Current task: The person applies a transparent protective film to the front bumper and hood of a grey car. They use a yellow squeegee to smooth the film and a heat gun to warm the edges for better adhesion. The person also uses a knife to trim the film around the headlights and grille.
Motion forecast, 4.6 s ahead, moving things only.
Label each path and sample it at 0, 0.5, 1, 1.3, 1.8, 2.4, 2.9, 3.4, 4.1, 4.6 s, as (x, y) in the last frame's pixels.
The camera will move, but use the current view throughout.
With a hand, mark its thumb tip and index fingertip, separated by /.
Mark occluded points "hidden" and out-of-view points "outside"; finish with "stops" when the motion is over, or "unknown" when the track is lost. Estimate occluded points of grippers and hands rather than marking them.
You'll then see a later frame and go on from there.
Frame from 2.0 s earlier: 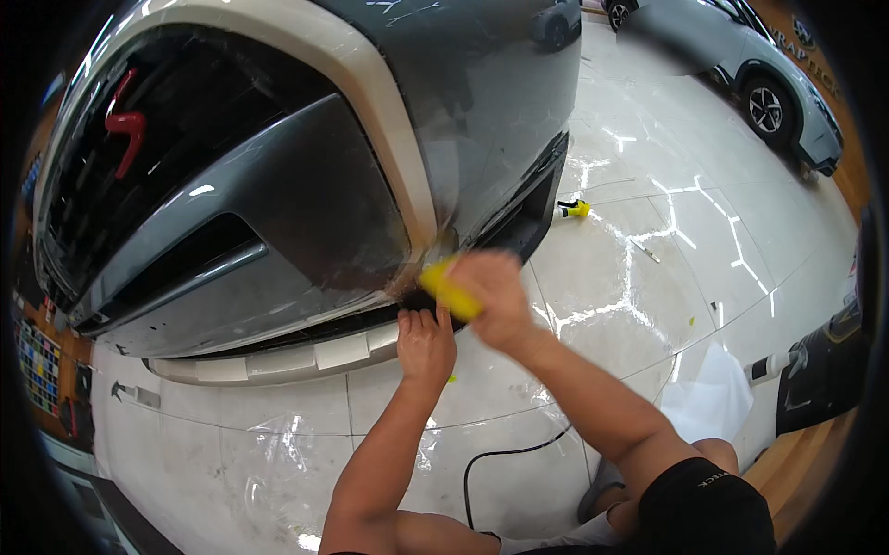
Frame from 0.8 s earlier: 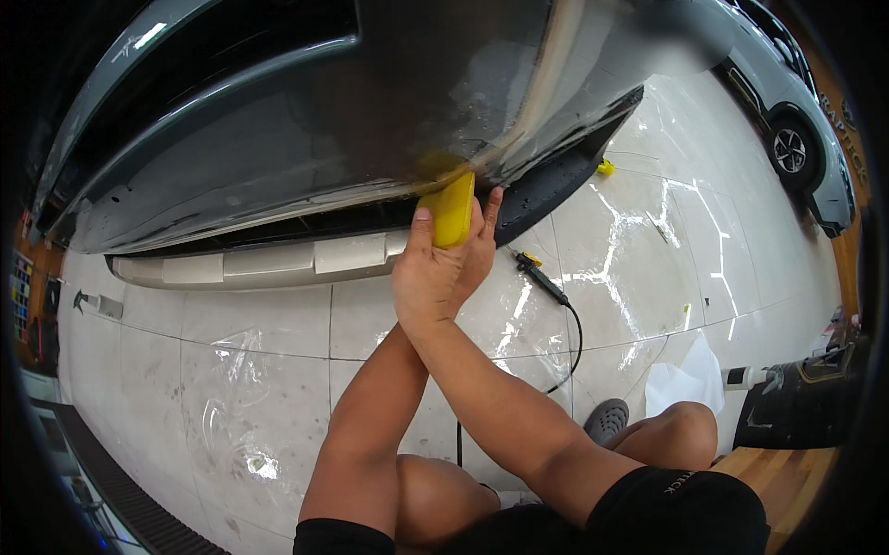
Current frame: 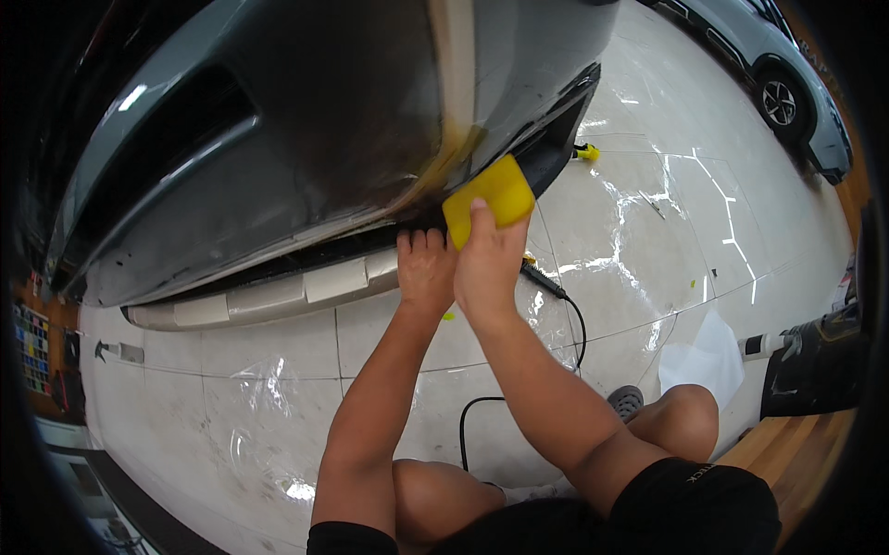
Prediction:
yellow squeegee: (488, 200) (510, 161) (581, 101) (535, 25) (585, 305) (579, 326) stops
slim metal utility knife: (653, 207) (653, 207) (653, 207) (653, 207) (653, 207) (645, 193) (733, 38) outside outside outside
transparent protective film: (417, 208) (392, 213) (384, 207) (365, 145) (121, 94) (114, 125) (200, 28) outside outside outside
left hand: (452, 254)/(443, 239) (438, 254)/(431, 223) (435, 255)/(435, 200) (413, 242)/(401, 203) unknown
right hand: (464, 207)/(475, 191) (471, 165)/(481, 155) (538, 92)/(540, 81) (467, 89)/(486, 79) (566, 320)/(556, 306) (601, 241)/(600, 240) (664, 104)/(652, 94) unknown

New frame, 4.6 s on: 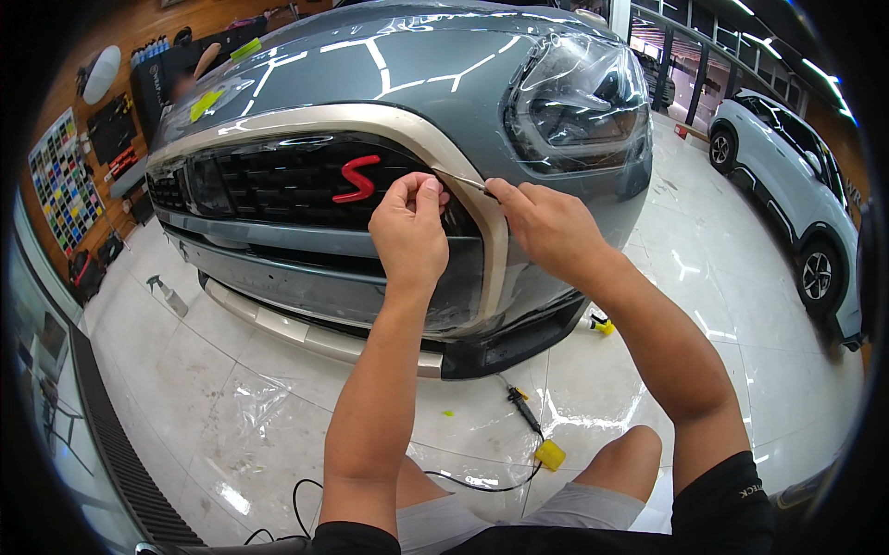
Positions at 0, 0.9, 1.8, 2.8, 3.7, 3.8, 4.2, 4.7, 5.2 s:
slim metal utility knife: (472, 185) (493, 203) (506, 238) (508, 274) (500, 309) (499, 314) (495, 325) (492, 334) (507, 343)
transparent protective film: (447, 201) (453, 213) (459, 242) (465, 274) (463, 297) (464, 303) (458, 320) (457, 338) (467, 322)
left hand: (430, 179)/(436, 182) (434, 187)/(438, 186) (431, 217)/(438, 211) (431, 260)/(437, 253) (415, 293)/(442, 287) (412, 302)/(440, 293) (402, 324)/(431, 317) (395, 346)/(414, 341) (458, 320)/(479, 293)
right hand: (516, 213)/(496, 184) (518, 231)/(508, 210) (505, 266)/(504, 245) (492, 299)/(497, 284) (488, 310)/(493, 298) (487, 314)/(492, 303) (480, 324)/(487, 315) (475, 336)/(482, 328) (483, 342)/(490, 334)

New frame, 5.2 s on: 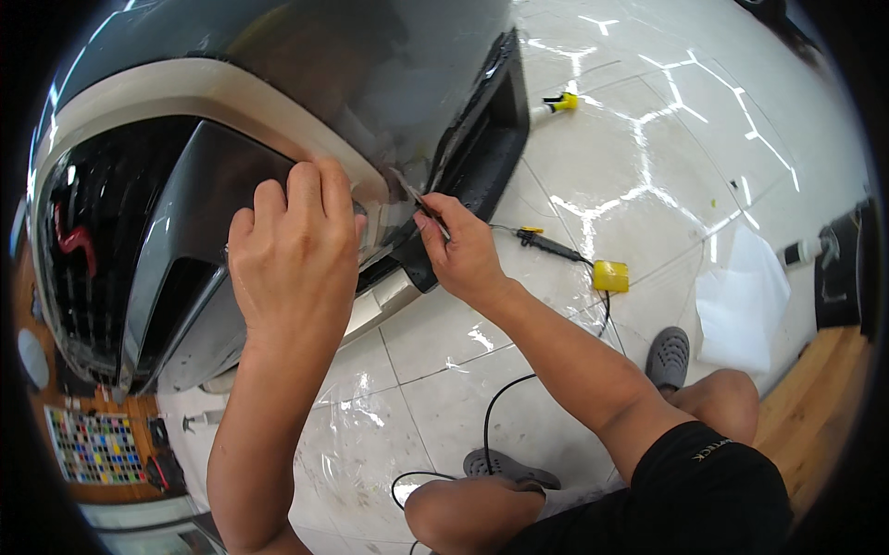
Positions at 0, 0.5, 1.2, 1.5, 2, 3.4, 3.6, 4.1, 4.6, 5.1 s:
slim metal utility knife: (424, 207) (397, 203) (393, 201) (394, 208) (395, 224) (375, 253) (370, 259) (353, 274) (330, 299) (311, 305)
transparent protective film: (372, 215) (366, 212) (369, 219) (369, 226) (378, 240) (386, 274) (384, 282) (368, 291) (353, 308) (343, 301)
left hand: (345, 229)/(327, 172) (332, 205)/(335, 193) (346, 196)/(341, 190) (345, 205)/(340, 200) (357, 229)/(356, 229) (362, 294)/(363, 293) (355, 300)/(358, 300) (333, 313)/(339, 312) (325, 340)/(330, 339) (304, 337)/(312, 332)
right hand: (423, 219)/(424, 201) (414, 232)/(412, 208) (415, 222)/(409, 201) (410, 228)/(407, 208) (405, 244)/(405, 231) (371, 274)/(382, 272) (365, 278)/(376, 276) (344, 288)/(350, 286) (315, 298)/(315, 291) (305, 301)/(301, 294)

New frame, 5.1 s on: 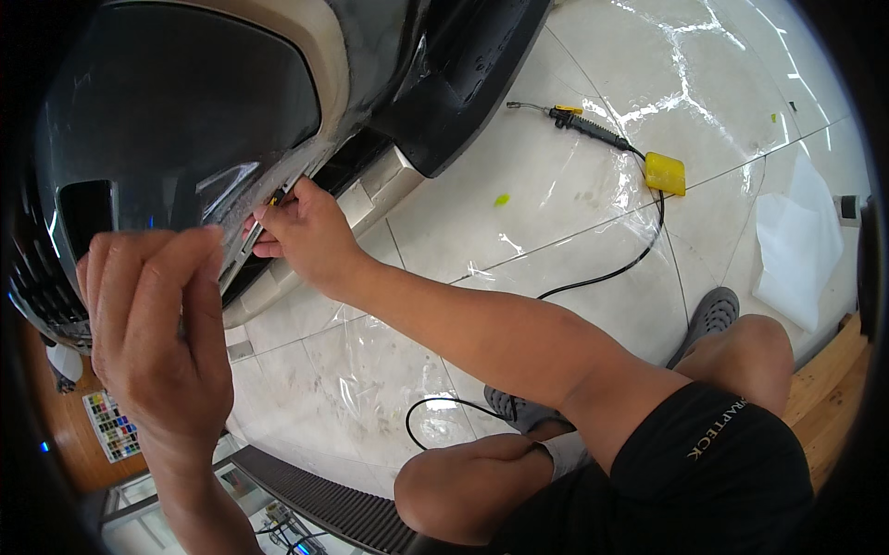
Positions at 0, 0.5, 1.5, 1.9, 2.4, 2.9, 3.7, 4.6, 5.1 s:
slim metal utility knife: (267, 212) (256, 216) (328, 177) (306, 217) (266, 248) (270, 262) (342, 239) (374, 173) (359, 179)
transparent protective film: (253, 187) (249, 179) (280, 157) (273, 167) (235, 200) (181, 223) (139, 234) (129, 251) (144, 228)
left hand: (198, 256)/(200, 247) (176, 238)/(183, 222) (219, 149)/(225, 143) (212, 159)/(223, 147) (163, 205)/(177, 191) (100, 246)/(114, 224) (71, 263)/(88, 234) (62, 267)/(79, 239) (79, 242)/(100, 215)
right hand: (256, 208)/(256, 200) (241, 214)/(238, 211) (319, 202)/(327, 203) (289, 218)/(288, 221) (245, 243)/(241, 254) (259, 257)/(259, 267) (342, 234)/(347, 217) (353, 166)/(360, 165) (339, 159)/(345, 150)

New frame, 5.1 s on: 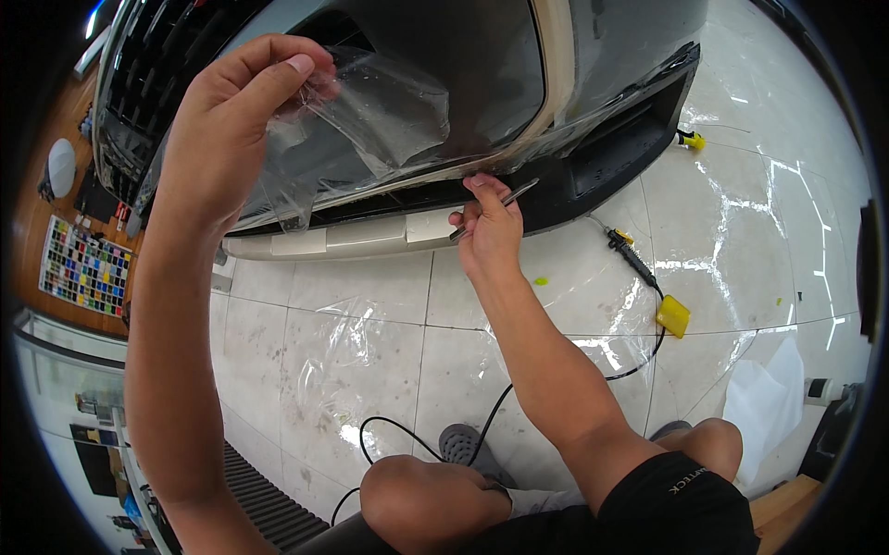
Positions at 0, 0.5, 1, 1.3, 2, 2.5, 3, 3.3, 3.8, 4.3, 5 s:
slim metal utility knife: (500, 205) (503, 196) (503, 192) (503, 193) (555, 232) (590, 324) stops
black and yellow heat gun with hose: (631, 257) (631, 257) (631, 257) (631, 257) (631, 257) (624, 248) (621, 282) (610, 279) (600, 235) (597, 222) (613, 202)
transparent protective film: (369, 114) (357, 111) (330, 104) (274, 100) (417, 140) (487, 168) (507, 165) (521, 168) stops
left hand: (301, 61)/(329, 65) (272, 61)/(302, 60) (225, 50)/(255, 40) (154, 44)/(182, 28) (429, 213)/(443, 208) (462, 177)/(469, 171) (499, 183)/(493, 177) (519, 179)/(510, 177) (523, 191)/(513, 191) (529, 183)/(521, 182) (528, 190)/(518, 183)
right hand: (476, 181)/(479, 177) (474, 178)/(485, 180) (474, 175)/(486, 177) (476, 176)/(487, 176) (529, 241)/(534, 237) (636, 272)/(646, 252) (628, 306)/(635, 271) (611, 304)/(618, 265) (598, 257)/(605, 222) (603, 242)/(608, 214) (624, 218)/(623, 189)

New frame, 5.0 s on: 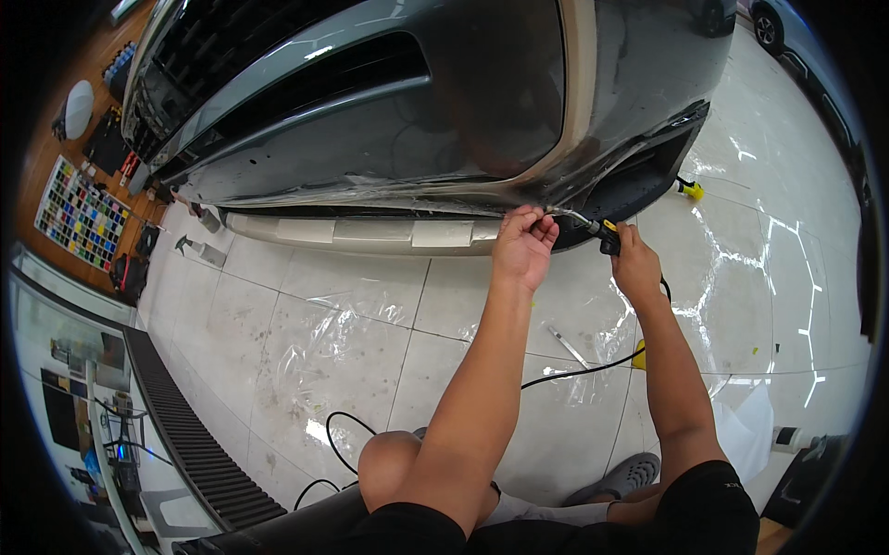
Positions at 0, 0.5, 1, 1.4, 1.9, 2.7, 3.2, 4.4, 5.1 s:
yellow squeegee: (639, 355) (639, 355) (639, 355) (639, 355) (639, 355) (639, 355) (639, 355) (624, 264) (599, 241)
black and yellow heat gun with hose: (608, 237) (578, 235) (613, 248) (612, 285) (589, 290) stops
transparent protective film: (531, 201) (535, 207) (537, 198) (527, 194) (533, 203) (554, 199) (557, 195) (557, 197) (566, 201)
left hand: (533, 215)/(525, 208) (533, 221)/(523, 213) (532, 212)/(524, 207) (525, 206)/(518, 201) (523, 214)/(515, 207) (543, 201)/(544, 207) (548, 198)/(551, 207) (551, 200)/(549, 204) (555, 202)/(554, 206)
right hand: (616, 254)/(619, 227) (595, 248)/(596, 223) (614, 263)/(623, 240) (611, 301)/(624, 279) (570, 203)/(563, 208) (563, 194)/(558, 204) (564, 194)/(561, 204) (611, 224)/(604, 237) (581, 197)/(575, 206)

